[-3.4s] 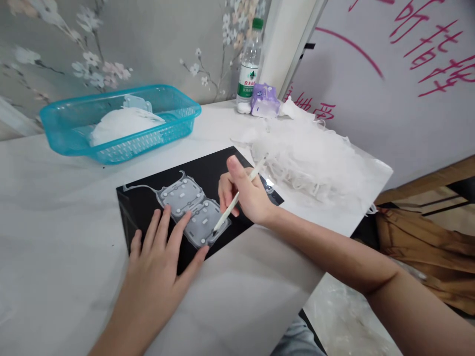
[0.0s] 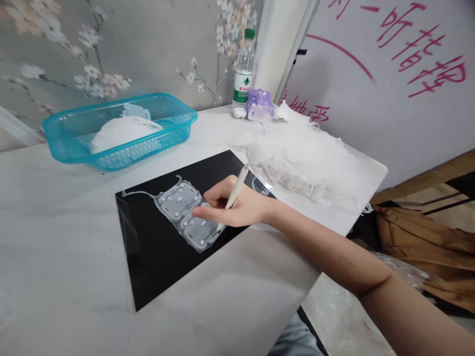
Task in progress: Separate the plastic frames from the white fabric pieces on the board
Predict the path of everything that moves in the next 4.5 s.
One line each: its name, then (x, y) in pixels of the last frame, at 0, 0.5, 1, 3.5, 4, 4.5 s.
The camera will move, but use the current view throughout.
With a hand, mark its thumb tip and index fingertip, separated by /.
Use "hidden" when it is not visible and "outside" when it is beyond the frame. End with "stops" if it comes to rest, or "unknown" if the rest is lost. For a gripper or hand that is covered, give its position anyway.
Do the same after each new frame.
white craft knife: (234, 195) (225, 191) (232, 199) (231, 202) stops
translucent white square piece: (200, 227) (201, 229) (182, 223) stops
right hand: (192, 219)/(231, 207) (189, 221)/(225, 218) (189, 238)/(211, 226) (193, 230)/(217, 226) (193, 230)/(218, 226) (191, 237)/(208, 231)

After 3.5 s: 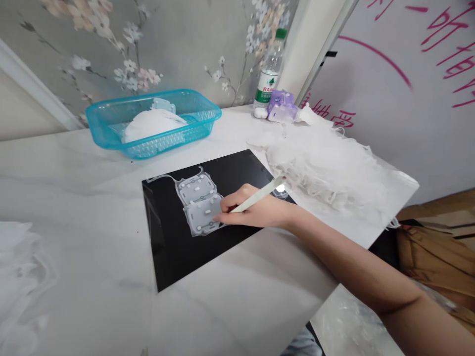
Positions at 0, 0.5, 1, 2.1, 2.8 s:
white craft knife: (254, 198) (254, 198) (253, 198) (251, 166) (243, 173)
translucent white square piece: (204, 215) (203, 214) (202, 215) (207, 216) (210, 230)
translucent white square piece: (196, 188) (196, 188) (196, 188) (196, 188) (201, 199)
thin translucent plastic trim frame: (173, 179) (173, 179) (173, 179) (173, 179) (178, 198)
right hand: (215, 220)/(238, 220) (215, 221)/(239, 220) (213, 227)/(228, 223) (218, 191)/(235, 199) (211, 215)/(209, 209)

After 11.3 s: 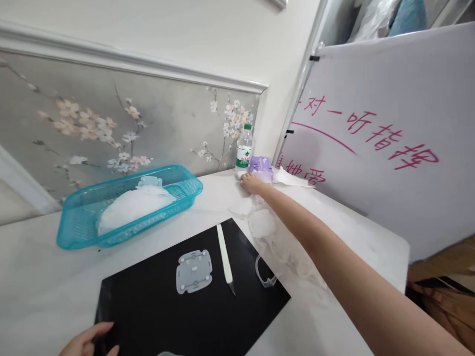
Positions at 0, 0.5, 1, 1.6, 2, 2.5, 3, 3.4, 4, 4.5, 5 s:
white craft knife: (225, 257) (225, 257) (225, 257) (225, 257) (225, 257) (225, 257) (225, 257) (240, 270) (224, 294) (239, 271) (212, 295)
translucent white square piece: outside outside (160, 318) (163, 301) (158, 305) (162, 322) (168, 314) (160, 306) (162, 309) (167, 302) (179, 320)
thin translucent plastic trim frame: (194, 341) (207, 345) (199, 331) (194, 330) (203, 293) (207, 294) (212, 295) (211, 295) (207, 290) (209, 287) (208, 281)
right hand: (239, 186)/(240, 180) (211, 255)/(212, 255) outside/(155, 331) outside/(169, 325) outside/(161, 325) outside (194, 304)/(197, 298) (230, 261)/(243, 271) (222, 279)/(231, 284) (222, 250)/(233, 270) (191, 317)/(199, 311)

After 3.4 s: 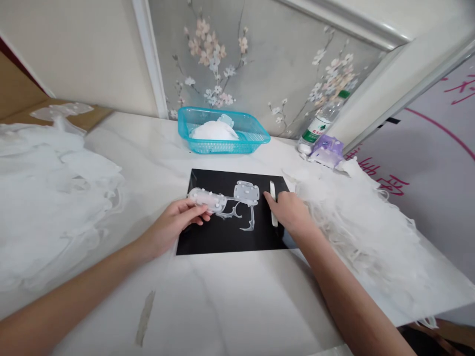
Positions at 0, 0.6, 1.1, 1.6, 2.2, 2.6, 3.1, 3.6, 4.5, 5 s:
white craft knife: (273, 205) (261, 207) (281, 197) (270, 189) (253, 216) (262, 215) (267, 204) stops
translucent white square piece: (207, 200) (207, 203) (212, 202) (214, 216) (213, 215) (213, 216) (213, 221) (220, 210) (221, 208) (217, 208)
thin translucent plastic trim frame: (239, 214) (236, 210) (239, 209) (238, 207) (232, 201) (233, 204) (236, 211) (236, 232) (229, 232) (231, 239)
left hand: (210, 207)/(208, 214) (210, 209)/(209, 210) (210, 212)/(193, 205) (205, 225)/(220, 219) (210, 231)/(220, 215) (211, 232)/(218, 214) (213, 219)/(204, 207) (221, 219)/(219, 214) (219, 219)/(219, 224) (220, 221)/(219, 227)
right hand: (269, 194)/(274, 208) (262, 199)/(269, 204) (273, 179)/(276, 195) (251, 194)/(253, 197) (228, 228)/(222, 227) (239, 224)/(231, 224) (273, 192)/(256, 183) (232, 208)/(235, 203) (235, 205)/(243, 196) (225, 217)/(223, 219)

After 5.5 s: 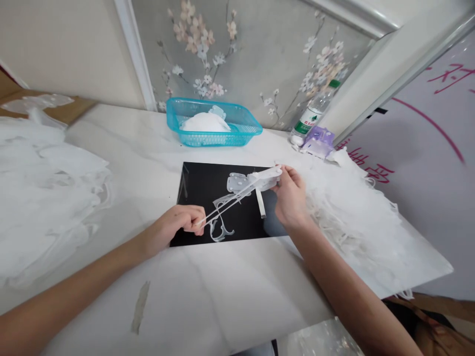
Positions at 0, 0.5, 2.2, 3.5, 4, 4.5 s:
translucent white square piece: (266, 178) (281, 172) (229, 162) stops
left hand: (194, 225)/(182, 232) (192, 229)/(174, 235) (186, 206)/(191, 202) outside outside unknown
right hand: (279, 165)/(278, 170) (286, 160)/(285, 163) (324, 162)/(339, 157) (267, 202)/(268, 184) (261, 198)/(260, 193) (263, 197)/(260, 193)

